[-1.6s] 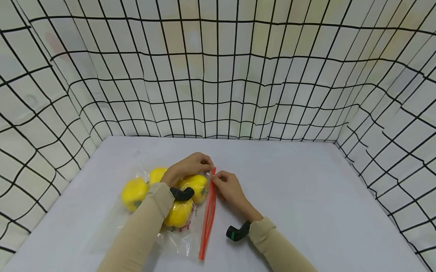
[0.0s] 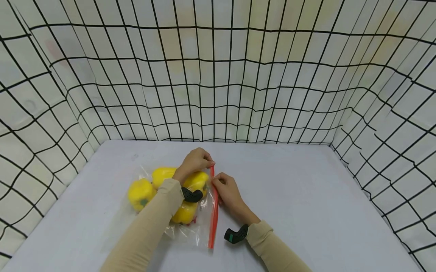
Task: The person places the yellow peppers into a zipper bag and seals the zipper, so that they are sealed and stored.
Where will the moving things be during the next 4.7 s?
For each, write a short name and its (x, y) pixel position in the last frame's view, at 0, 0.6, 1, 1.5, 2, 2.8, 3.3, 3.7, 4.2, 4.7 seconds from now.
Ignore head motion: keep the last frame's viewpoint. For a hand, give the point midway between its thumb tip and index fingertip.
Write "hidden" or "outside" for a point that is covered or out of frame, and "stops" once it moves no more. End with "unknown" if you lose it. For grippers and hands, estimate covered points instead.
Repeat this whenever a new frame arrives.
left hand: (205, 164) (200, 161) (196, 161) stops
right hand: (204, 180) (202, 183) (201, 185) (200, 183) (200, 184) (203, 194) (205, 200) (204, 203) (204, 205) (206, 210)

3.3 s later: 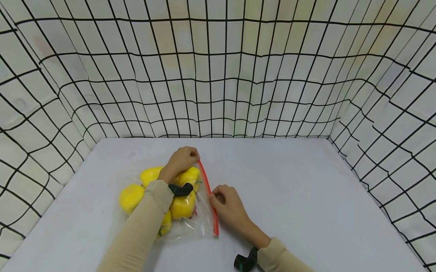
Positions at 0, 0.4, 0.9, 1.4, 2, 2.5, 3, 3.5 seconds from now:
right hand: (203, 197) (202, 200) (203, 202) (204, 207) (205, 213) (206, 218) (208, 225) (215, 232)

